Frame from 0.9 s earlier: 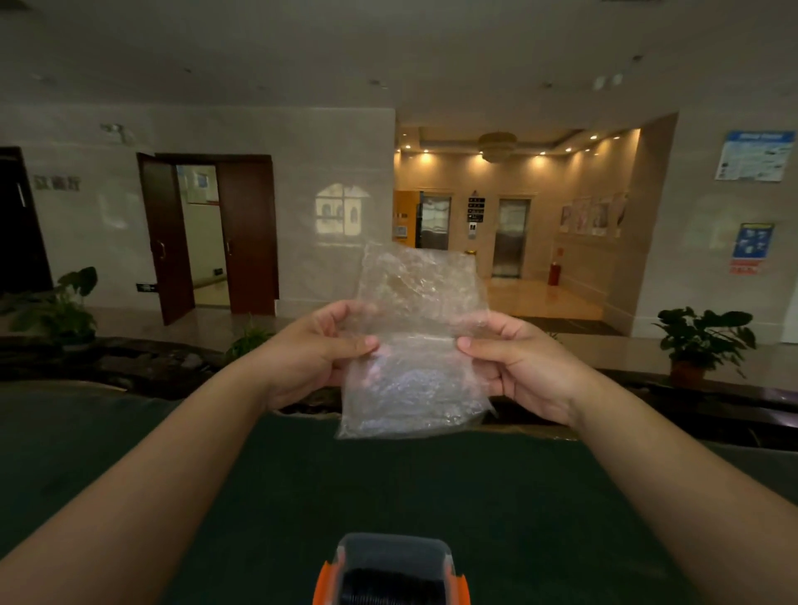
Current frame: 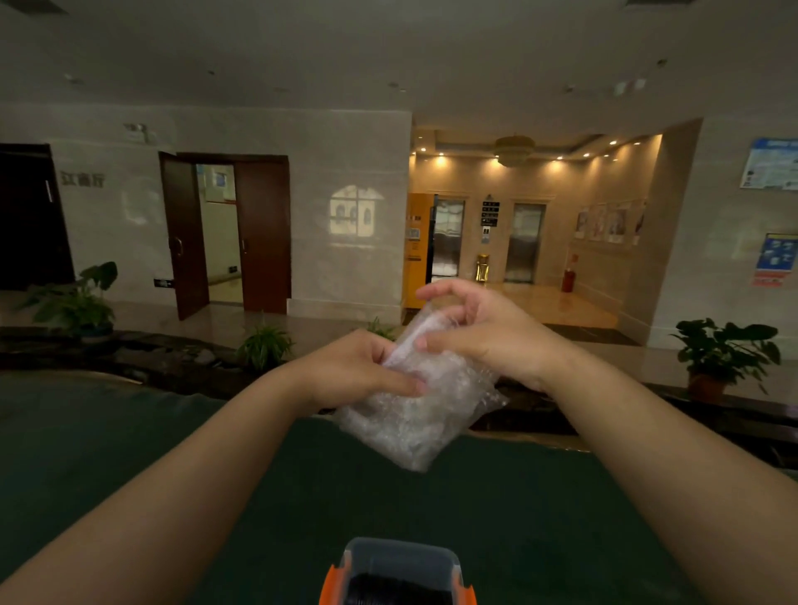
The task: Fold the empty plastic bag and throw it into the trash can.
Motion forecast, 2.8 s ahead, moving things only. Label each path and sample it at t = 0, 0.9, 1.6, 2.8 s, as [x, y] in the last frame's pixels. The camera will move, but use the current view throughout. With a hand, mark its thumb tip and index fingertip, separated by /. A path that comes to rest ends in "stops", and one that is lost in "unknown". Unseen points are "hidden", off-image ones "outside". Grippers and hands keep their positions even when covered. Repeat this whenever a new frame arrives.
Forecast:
clear plastic bag: [421, 397] [494, 399] hidden outside
left hand: [424, 383]/[427, 376] [444, 353]/[467, 368] unknown
right hand: [422, 327]/[421, 290] [547, 375]/[501, 374] unknown

